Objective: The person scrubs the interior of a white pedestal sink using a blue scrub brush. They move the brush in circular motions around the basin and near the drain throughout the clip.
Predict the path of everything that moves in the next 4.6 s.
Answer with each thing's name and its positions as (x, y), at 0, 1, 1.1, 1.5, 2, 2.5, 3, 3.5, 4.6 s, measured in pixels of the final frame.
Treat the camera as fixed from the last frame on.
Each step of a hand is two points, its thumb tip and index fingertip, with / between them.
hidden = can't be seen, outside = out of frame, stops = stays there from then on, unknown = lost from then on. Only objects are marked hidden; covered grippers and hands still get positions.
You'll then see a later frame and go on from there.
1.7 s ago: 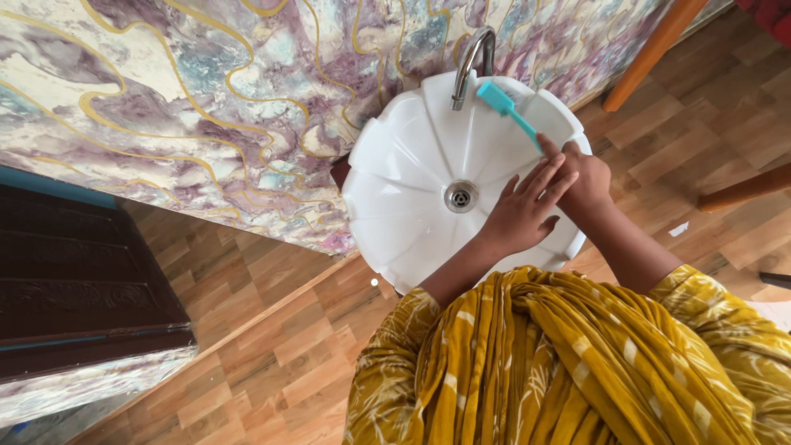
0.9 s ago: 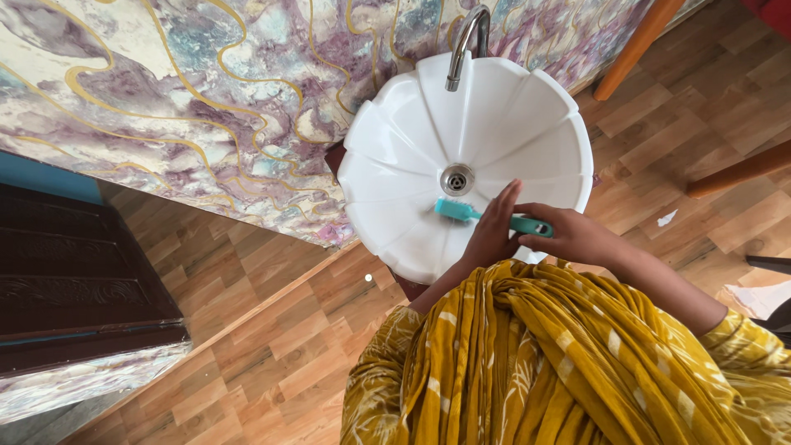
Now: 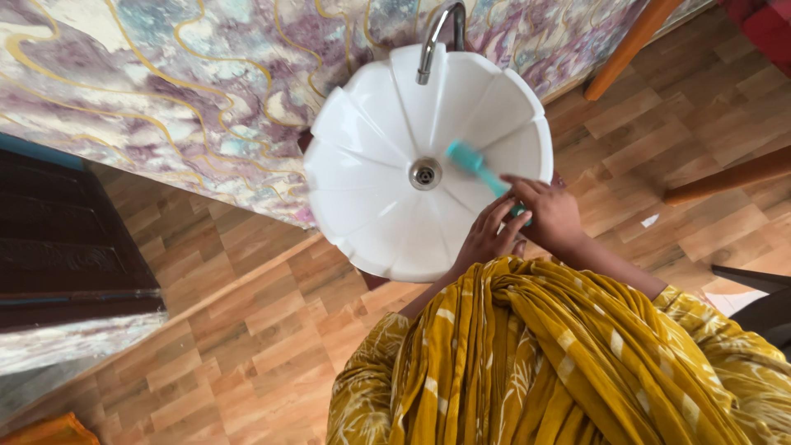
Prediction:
turquoise scrub brush: (488, 178) (496, 159) (484, 190) (497, 186) (522, 144) (523, 164) (488, 218) (493, 201) (506, 216)
left hand: (526, 236)/(529, 210) (543, 234)/(542, 197) (544, 233)/(544, 198) (553, 227)/(565, 199) (567, 225)/(578, 200) (570, 228)/(580, 212) (563, 243)/(567, 227) (558, 236)/(562, 223) (574, 251)/(581, 247)
right hand: (514, 208)/(508, 183) (516, 183)/(511, 167) (513, 197)/(503, 183) (520, 188)/(513, 176) (554, 183)/(541, 155) (553, 194)/(541, 169) (529, 221)/(514, 204) (525, 216)/(514, 199) (549, 227)/(532, 212)

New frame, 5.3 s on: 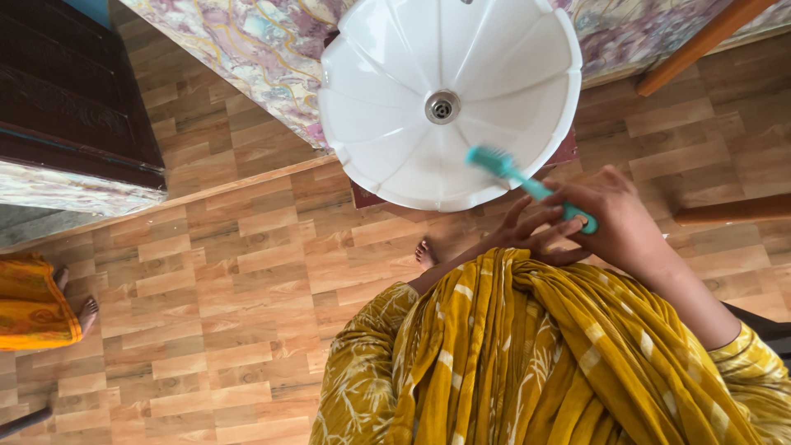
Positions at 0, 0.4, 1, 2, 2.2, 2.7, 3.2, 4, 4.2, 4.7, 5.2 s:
turquoise scrub brush: (530, 187) (493, 185) (489, 148) (462, 149) (442, 147) (449, 131) (412, 139) (438, 126) (446, 125) (436, 149) (459, 135)
left hand: (582, 256)/(595, 244) (555, 231)/(552, 226) (524, 223)/(522, 208) (490, 213)/(500, 194) (493, 201)/(503, 178) (488, 186)/(489, 166) (506, 193)/(502, 170) (462, 173)/(468, 147) (462, 176)/(468, 147) (472, 175)/(475, 159) (488, 193)/(498, 177)
right hand: (561, 222)/(551, 190) (527, 205)/(519, 185) (505, 184)/(506, 168) (471, 189)/(470, 168) (467, 176)/(466, 159) (471, 191)/(464, 168) (454, 180)/(448, 155) (470, 175)/(465, 145) (468, 178)/(466, 138) (479, 175)/(474, 156) (492, 183)/(481, 160)

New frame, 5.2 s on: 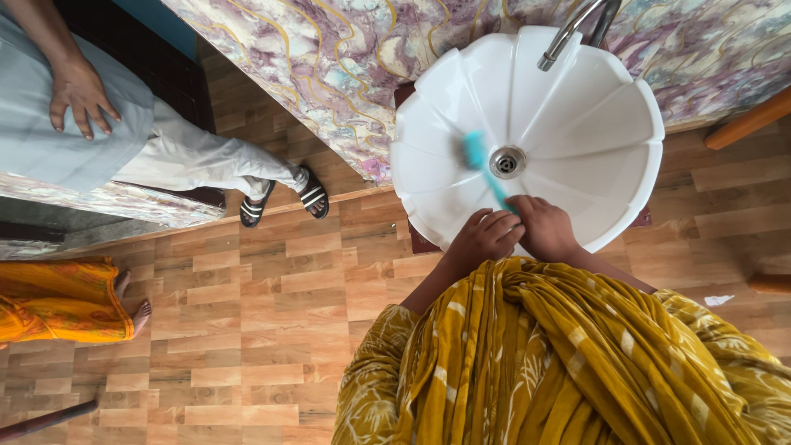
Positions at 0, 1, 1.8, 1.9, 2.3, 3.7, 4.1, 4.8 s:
turquoise scrub brush: (491, 180) (510, 170) (518, 164) (521, 166) (503, 186) (515, 174) stops
left hand: (511, 239)/(522, 225) (533, 237)/(538, 227) (527, 237)/(531, 226) (526, 240)/(532, 226) (530, 244)/(536, 230) (526, 236)/(543, 217) stops
right hand: (517, 229)/(509, 206) (525, 218)/(520, 196) (521, 215)/(511, 197) (521, 216)/(511, 202) (518, 223)/(505, 210) (526, 209)/(515, 194) stops

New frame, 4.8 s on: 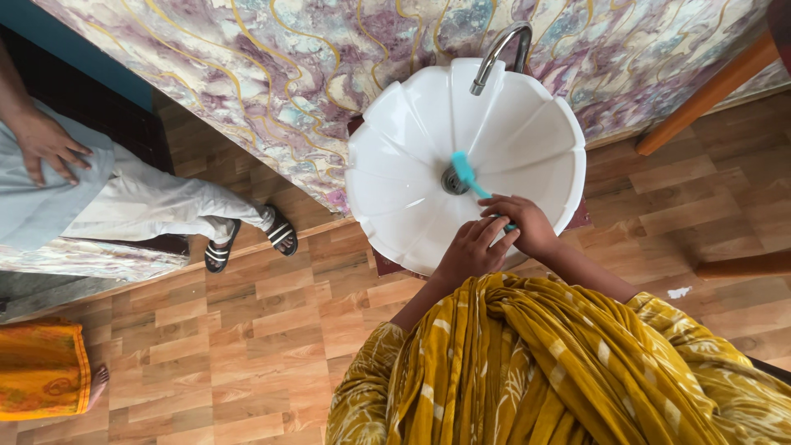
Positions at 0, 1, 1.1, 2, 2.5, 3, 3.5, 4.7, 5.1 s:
turquoise scrub brush: (481, 192) (480, 188) (485, 189) (474, 202) (477, 200) (474, 196) (475, 200) (480, 204) (470, 205)
left hand: (503, 246)/(514, 229) (500, 249)/(511, 229) (499, 247)/(510, 229) (501, 251)/(509, 234) (498, 246)/(509, 228) (504, 249)/(501, 224) (510, 265)/(508, 233) (530, 262)/(535, 244) (529, 251)/(532, 228)
right hand: (497, 223)/(487, 210) (495, 223)/(485, 211) (496, 225)/(483, 209) (496, 228)/(484, 215) (496, 226)/(479, 205) (485, 225)/(474, 201) (488, 227)/(481, 220) (505, 245)/(492, 217) (492, 228)/(480, 211)

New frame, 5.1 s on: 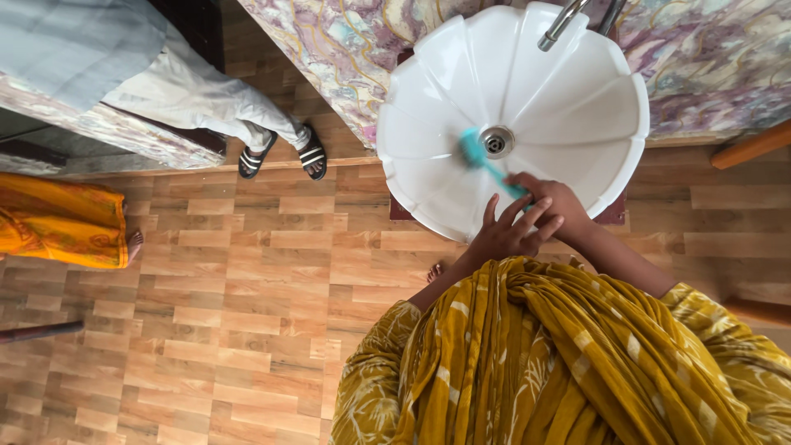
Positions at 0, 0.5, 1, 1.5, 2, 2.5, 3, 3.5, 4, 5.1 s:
turquoise scrub brush: (498, 176) (484, 191) (484, 205) (501, 186) (479, 200) (495, 178) (472, 168) (450, 154) (456, 135) (454, 196)
left hand: (548, 239)/(559, 215) (557, 238)/(562, 225) (564, 254)/(572, 242) (561, 258)/(570, 236) (537, 238)/(557, 234) (534, 237)/(548, 224) (507, 227)/(531, 206) (491, 213)/(506, 194) (481, 197)/(496, 172) (523, 238)/(542, 230)
right hand: (515, 206)/(507, 185) (518, 214)/(499, 195) (527, 218)/(507, 205) (533, 210)/(513, 194) (517, 225)/(503, 206) (510, 227)/(505, 197) (491, 207)/(485, 183) (462, 192)/(459, 167) (463, 177)/(458, 159) (499, 220)/(474, 201)

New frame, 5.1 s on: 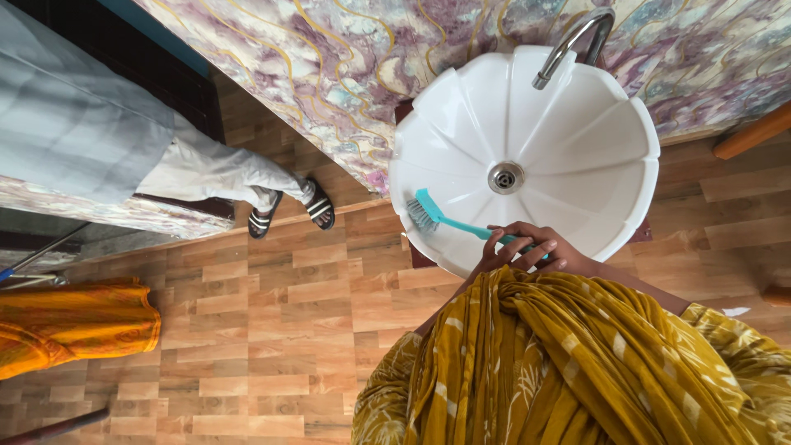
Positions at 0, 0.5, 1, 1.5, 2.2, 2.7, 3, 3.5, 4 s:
turquoise scrub brush: (473, 230) (480, 238) (495, 221) (513, 197) (480, 214) (477, 170) (472, 174) (442, 152) (447, 141)
left hand: (549, 263)/(567, 253) (552, 280)/(562, 252) (560, 273)/(564, 244) (555, 252)/(555, 240) (525, 257)/(526, 250) (490, 241)/(488, 229) (482, 248)/(480, 236) (458, 230)/(454, 224) (450, 219)/(449, 211)
right hand: (522, 248)/(494, 233) (531, 246)/(503, 235) (541, 243)/(515, 221) (547, 230)/(526, 206) (515, 248)/(495, 220) (484, 215)/(466, 187) (481, 225)/(469, 203) (453, 205)/(444, 193) (445, 192)/(443, 186)

